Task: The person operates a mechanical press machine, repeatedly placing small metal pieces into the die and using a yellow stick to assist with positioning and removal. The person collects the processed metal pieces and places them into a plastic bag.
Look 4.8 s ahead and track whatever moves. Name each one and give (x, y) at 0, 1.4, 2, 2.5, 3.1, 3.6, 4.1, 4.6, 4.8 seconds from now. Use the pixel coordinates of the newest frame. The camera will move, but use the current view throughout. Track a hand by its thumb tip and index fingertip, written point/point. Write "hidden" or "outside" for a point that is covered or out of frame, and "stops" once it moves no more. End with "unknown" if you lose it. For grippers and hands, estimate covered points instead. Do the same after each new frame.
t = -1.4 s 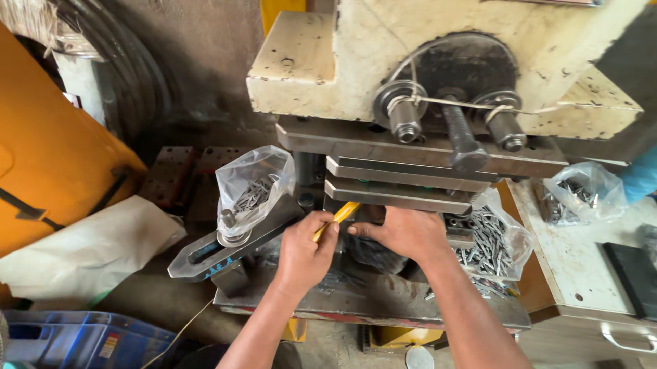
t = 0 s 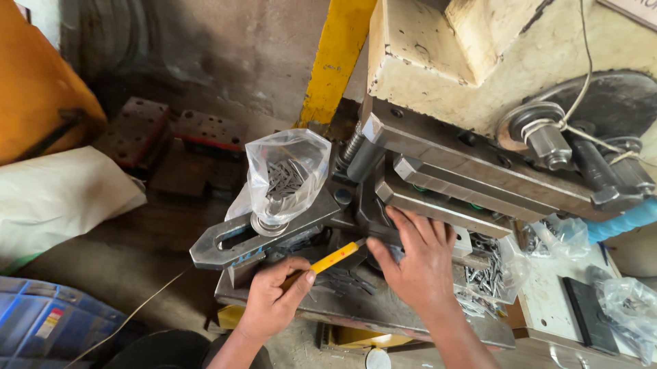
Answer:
yellow utility knife: (331, 260) (329, 263) (327, 262) (333, 261) (331, 261) (325, 255) (319, 251) (328, 254) (331, 256)
small flat metal strip: hidden hidden hidden hidden hidden hidden hidden (408, 300) (416, 221)
left hand: (311, 277)/(311, 273) (307, 284)/(308, 278) (307, 281)/(307, 276) (311, 282)/(313, 276) (308, 281)/(308, 272) (302, 275)/(300, 268) (297, 270)/(295, 263) (307, 275)/(306, 270) (311, 276)/(311, 271)
right hand: (370, 244)/(388, 211) (380, 245)/(396, 203) (380, 243)/(392, 204) (385, 236)/(395, 201) (374, 239)/(410, 204) (366, 329)/(373, 309) (345, 329)/(358, 318) (411, 313)/(410, 301) (409, 260)/(418, 235)

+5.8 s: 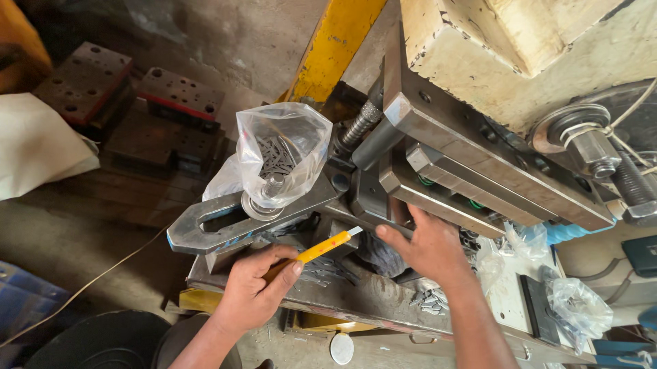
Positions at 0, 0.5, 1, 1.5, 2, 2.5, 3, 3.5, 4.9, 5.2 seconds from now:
yellow utility knife: (321, 248) (322, 247) (322, 248) (322, 248) (320, 248) (306, 236) (395, 214) (335, 241) (294, 243) (295, 240)
left hand: (298, 268)/(299, 262) (299, 268)/(300, 260) (302, 269)/(303, 260) (300, 269)/(301, 261) (296, 269)/(297, 261) (286, 255)/(287, 248) (387, 215)/(380, 210) (312, 256)/(312, 251) (268, 259)/(269, 249) (270, 257)/(270, 248)
right hand: (379, 229)/(404, 191) (388, 231)/(409, 198) (393, 231)/(415, 188) (392, 230)/(414, 187) (373, 231)/(404, 192) (382, 297)/(397, 280) (373, 307)/(377, 294) (410, 294)/(428, 274) (487, 281)/(497, 274) (468, 302)/(472, 294)

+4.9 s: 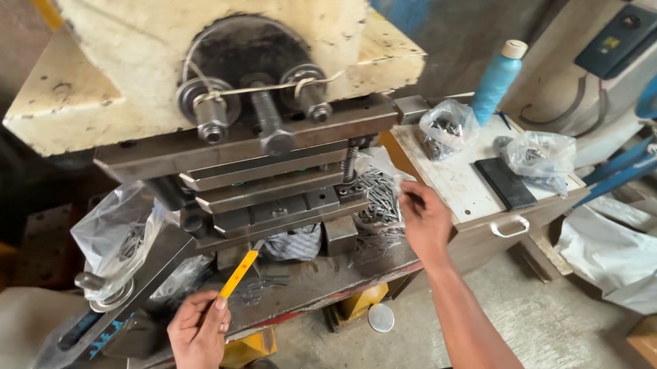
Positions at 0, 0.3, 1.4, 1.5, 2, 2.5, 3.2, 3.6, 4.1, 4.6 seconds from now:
yellow utility knife: (238, 275) (236, 273) (270, 202) (269, 202) (273, 199) (281, 201) (273, 241) (284, 231) (229, 286) (194, 314)
left hand: (220, 303)/(218, 294) (220, 301)/(216, 293) (264, 207)/(263, 205) (263, 206)/(263, 204) (269, 203)/(270, 205) (276, 209)/(275, 207) (271, 273)/(255, 263) (281, 257)/(271, 250) (234, 289)/(226, 290) (214, 301)/(211, 301)
right hand: (409, 199)/(413, 187) (403, 227)/(404, 218) (277, 229)/(292, 177) (279, 229)/(296, 180) (276, 229)/(295, 180) (284, 224)/(300, 182) (294, 221)/(305, 185) (292, 224)/(302, 185) (279, 244)/(285, 189) (320, 214)/(308, 207)

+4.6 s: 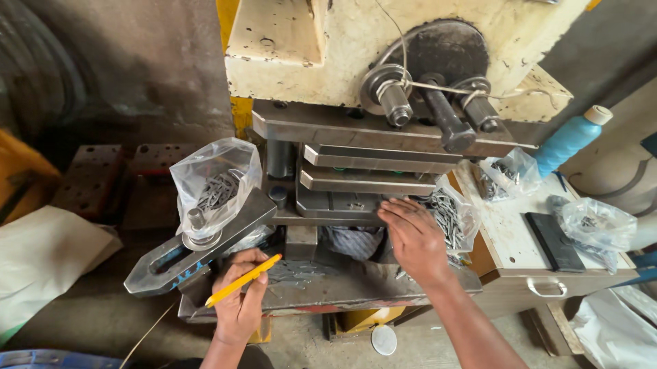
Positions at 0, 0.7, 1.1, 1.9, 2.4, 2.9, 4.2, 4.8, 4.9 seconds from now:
yellow utility knife: (244, 280) (243, 259) (241, 268) (268, 252) (268, 253) (251, 251) (241, 256) (248, 258) (248, 257)
left hand: (263, 274)/(262, 273) (254, 280)/(257, 274) (255, 280)/(258, 272) (269, 278)/(267, 270) (271, 277)/(270, 266) (258, 274)/(261, 270) (248, 274)/(243, 267) (255, 274)/(248, 265) (254, 274)/(248, 266)
right hand: (388, 221)/(380, 211) (395, 213)/(396, 208) (395, 216)/(400, 207) (368, 208)/(388, 174) (369, 208)/(393, 181) (369, 235)/(387, 195) (362, 319)/(377, 288) (357, 314)/(367, 290) (359, 313)/(366, 296)

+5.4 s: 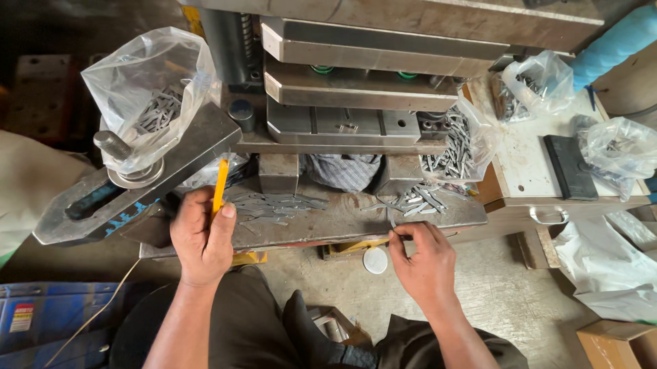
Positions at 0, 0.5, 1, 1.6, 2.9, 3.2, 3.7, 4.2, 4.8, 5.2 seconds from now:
yellow utility knife: (220, 187) (236, 183) (244, 182) (253, 177) (257, 173) stops
small flat metal strip: (391, 219) (396, 219) (389, 142) hidden hidden hidden hidden hidden hidden hidden
left hand: (229, 205)/(221, 196) (240, 202)/(233, 194) (247, 201)/(243, 193) (251, 202)/(246, 188) stops
right hand: (393, 234)/(401, 232) (403, 229)/(409, 223) (401, 170)/(403, 151) (362, 108)/(382, 79) (382, 97)/(401, 83) (372, 103)/(396, 70) (370, 105)/(393, 71) (377, 109)/(396, 69) (370, 104)/(390, 70) (374, 100)/(393, 68)

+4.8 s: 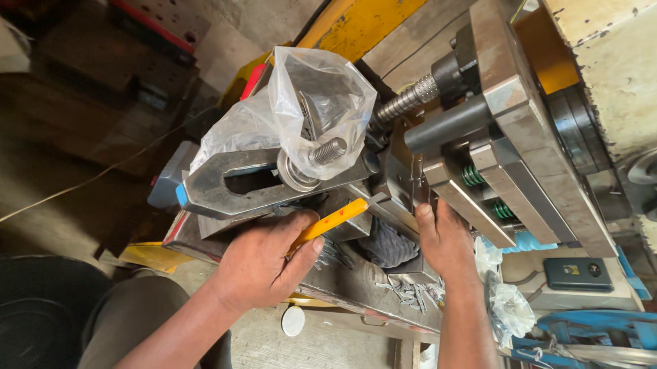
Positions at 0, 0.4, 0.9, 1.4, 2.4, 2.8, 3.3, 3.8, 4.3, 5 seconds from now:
yellow utility knife: (334, 219) (332, 220) (331, 218) (329, 217) (344, 224) (340, 228) stops
right hand: (423, 207)/(438, 187) (422, 204)/(438, 186) (421, 219)/(443, 195) (431, 215)/(442, 200) (408, 212)/(427, 191) (411, 215)/(432, 191) (412, 222)/(440, 193) (409, 225)/(446, 201) (404, 227)/(446, 201) (404, 217)/(434, 198)

